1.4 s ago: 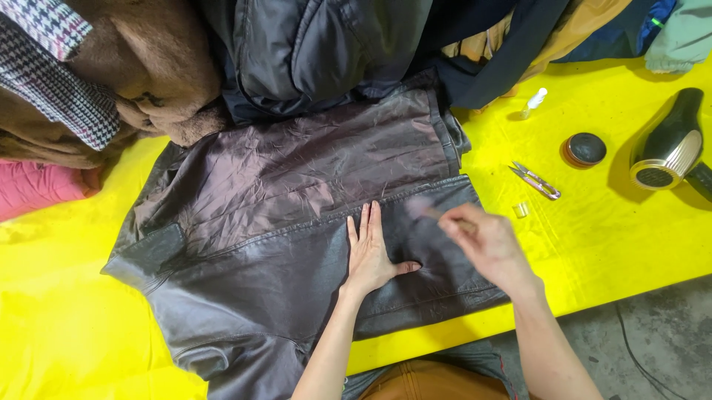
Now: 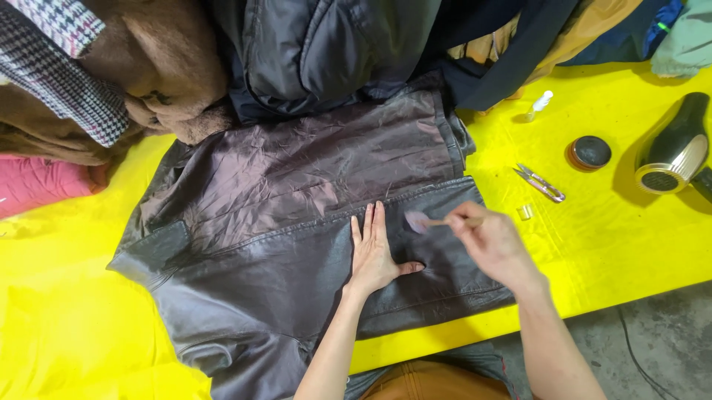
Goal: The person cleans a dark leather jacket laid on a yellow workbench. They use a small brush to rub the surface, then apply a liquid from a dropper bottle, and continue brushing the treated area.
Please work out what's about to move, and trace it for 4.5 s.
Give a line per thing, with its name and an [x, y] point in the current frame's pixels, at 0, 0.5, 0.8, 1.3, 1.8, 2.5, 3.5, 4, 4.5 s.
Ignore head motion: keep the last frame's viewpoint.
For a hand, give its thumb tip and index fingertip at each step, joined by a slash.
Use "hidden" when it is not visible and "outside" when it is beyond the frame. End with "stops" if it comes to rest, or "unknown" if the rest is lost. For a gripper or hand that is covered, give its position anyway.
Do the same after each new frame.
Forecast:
wooden-handled dauber brush: [438, 222] [454, 212] [428, 226] [439, 207] [462, 205] [463, 215] [435, 224] [438, 228] [464, 212]
left hand: [424, 273]/[379, 204] [424, 273]/[380, 204] [422, 274]/[379, 204] [422, 274]/[379, 204] [423, 273]/[380, 204] [423, 272]/[379, 205] [422, 271]/[381, 204] [422, 271]/[383, 203] [420, 251]/[386, 207]
right hand: [449, 222]/[451, 232] [461, 211]/[461, 216] [436, 223]/[435, 224] [446, 209]/[443, 214] [468, 215]/[463, 214] [474, 215]/[471, 220] [449, 246]/[441, 235] [464, 247]/[452, 234] [495, 226]/[496, 214]

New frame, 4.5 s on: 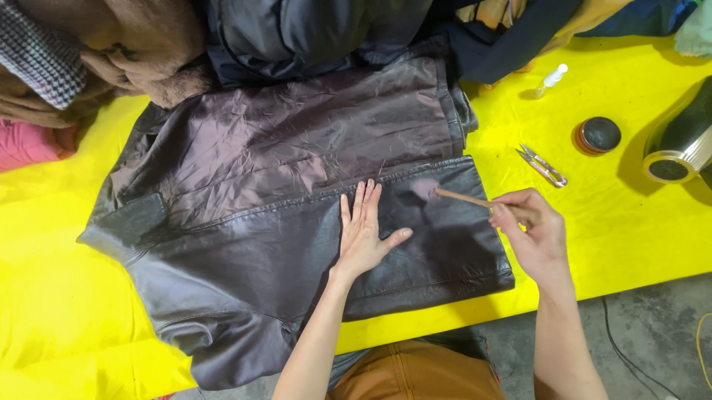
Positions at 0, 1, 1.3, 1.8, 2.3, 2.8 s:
wooden-handled dauber brush: [463, 198] [443, 190] [444, 190] [435, 208] stops
right hand: [494, 214]/[496, 201] [464, 195]/[457, 198] [466, 201]/[458, 200] [450, 210]/[444, 206] [454, 205]/[447, 211] [456, 208]/[450, 214]

